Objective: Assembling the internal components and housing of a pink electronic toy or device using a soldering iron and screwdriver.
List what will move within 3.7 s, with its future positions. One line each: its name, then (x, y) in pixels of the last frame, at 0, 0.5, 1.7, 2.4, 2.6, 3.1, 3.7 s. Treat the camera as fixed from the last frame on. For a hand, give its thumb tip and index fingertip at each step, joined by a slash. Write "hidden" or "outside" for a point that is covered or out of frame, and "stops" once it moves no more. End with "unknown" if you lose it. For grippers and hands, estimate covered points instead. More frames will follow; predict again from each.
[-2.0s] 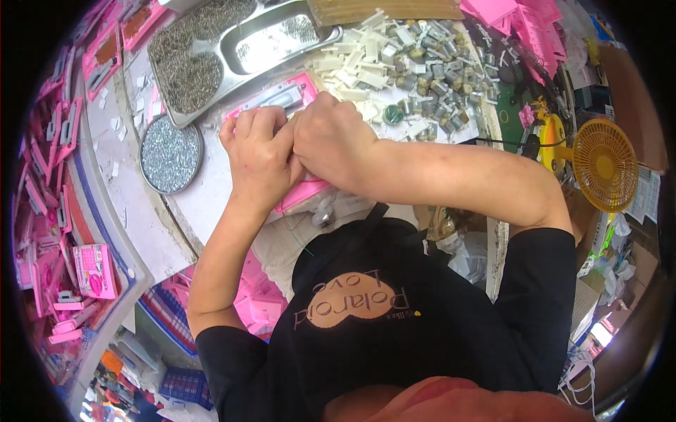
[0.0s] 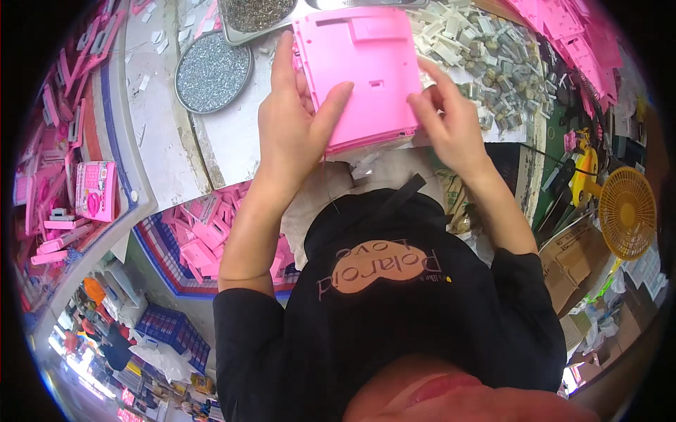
pink plastic back cover: (357, 77) (346, 89) stops
left hand: (353, 83)/(318, 43) (329, 108)/(290, 74) (200, 70)/(199, 76) (286, 56)/(288, 70) (302, 56)/(289, 66) (299, 59)/(284, 68) (370, 23)/(357, 24)
right hand: (417, 91)/(417, 63) (390, 101)/(380, 62) (212, 37)/(216, 32) (396, 24)/(393, 16) (399, 27)/(396, 18) (420, 31)/(419, 23) (434, 48)/(433, 42)

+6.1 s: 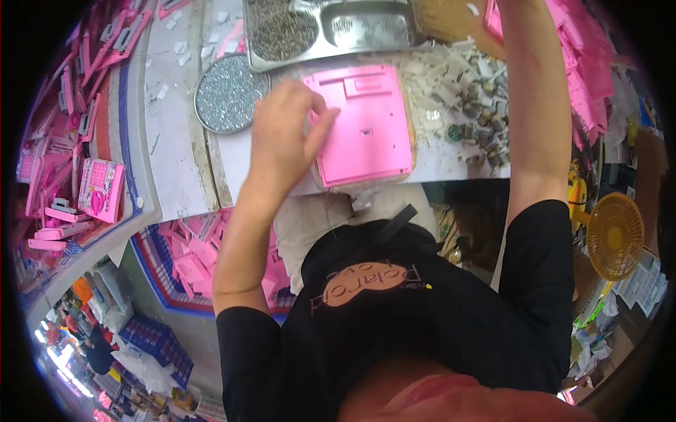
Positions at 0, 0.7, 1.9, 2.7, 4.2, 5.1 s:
grey electric screwdriver: hidden (546, 107) (524, 187) (510, 184) (455, 22) (412, 131)
left hand: (329, 109)/(315, 110) (384, 140)/(378, 131) (219, 86)/(215, 89) (368, 146)/(367, 132) (371, 149)/(368, 142) (347, 172)/(341, 163)

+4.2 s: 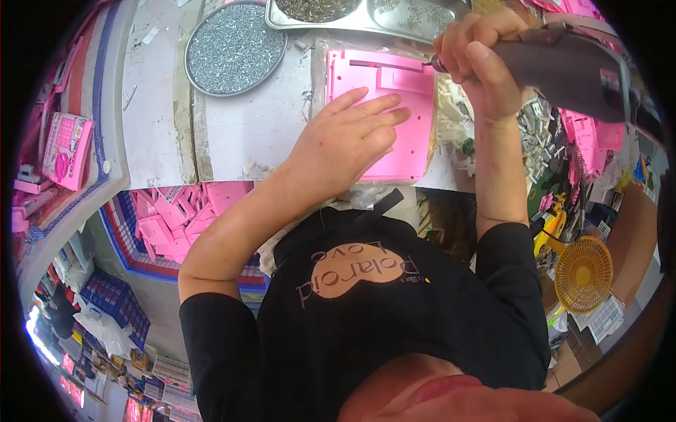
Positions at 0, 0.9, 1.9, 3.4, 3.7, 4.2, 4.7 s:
grey electric screwdriver: (544, 69) (519, 228) (457, 40) (427, 180) (420, 180) (452, 296) (431, 281)
left hand: (386, 147)/(385, 139) (359, 170)/(356, 162) (358, 148)/(355, 147) (237, 45)/(229, 52) (277, 75)/(264, 69) (344, 177)/(340, 170) (351, 198)/(361, 138)
right hand: (476, 51)/(478, 47) (510, 277)/(519, 216) (348, 44)/(372, 38) (320, 179)/(344, 157) (311, 184)/(331, 161) (412, 307)/(410, 256) (346, 257)/(367, 217)

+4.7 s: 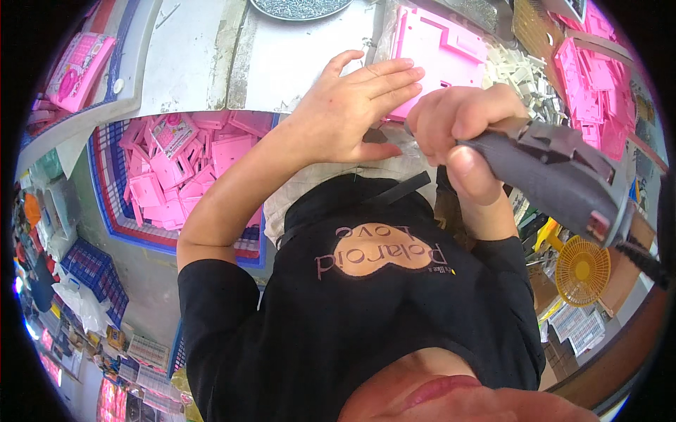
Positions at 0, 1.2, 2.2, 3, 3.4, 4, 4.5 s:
pink plastic back cover: (436, 65) (436, 65) (168, 213) hidden hidden hidden hidden
grey electric screwdriver: (539, 177) (585, 122) (616, 144) (620, 77) (620, 77) hidden hidden
pink toy housing with circuit board: hidden hidden hidden hidden hidden (444, 77) (422, 74)
left hand: (394, 147)/(418, 86) (434, 103)/(455, 84) (178, 201)/(182, 195) unknown
right hand: (449, 157)/(464, 126) (550, 97)/(548, 87) (601, 141)/(600, 118) (600, 117)/(632, 117) unknown

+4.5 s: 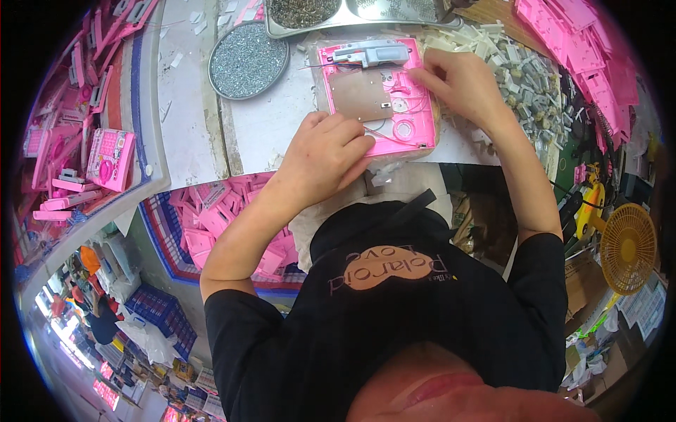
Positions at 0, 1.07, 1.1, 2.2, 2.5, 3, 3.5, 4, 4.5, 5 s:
left hand: (361, 158)/(369, 144) (392, 87)/(386, 82) (392, 87)/(385, 83) (382, 77)/(375, 72) (378, 78)/(373, 75) (378, 81)/(372, 77) (380, 82)/(374, 77) (374, 102)/(374, 93) (369, 102)/(384, 82) (393, 176)/(401, 164)
right hand: (413, 76)/(425, 77) (424, 84)/(417, 73) (426, 86)/(419, 75) (447, 101)/(441, 90) (446, 106)/(441, 95) (451, 104)/(448, 95) (438, 100)/(434, 88) (424, 89)/(422, 77) (410, 73)/(411, 67) (413, 197)/(406, 187)

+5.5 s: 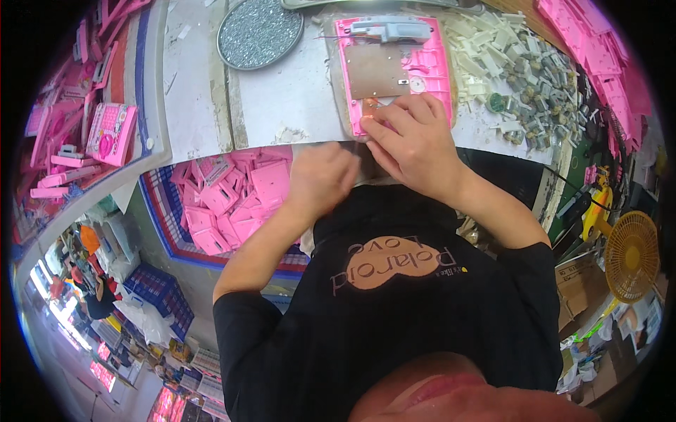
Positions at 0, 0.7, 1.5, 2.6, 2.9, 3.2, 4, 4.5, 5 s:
thin red wire: (404, 207) (375, 195) stops
left hand: (352, 159)/(344, 163) (359, 143)/(359, 133) (357, 144)/(356, 134) (361, 144)/(359, 132) (362, 140)/(360, 127) outside outside outside outside
right hand: (374, 147)/(369, 119) (490, 47)/(490, 40) unknown

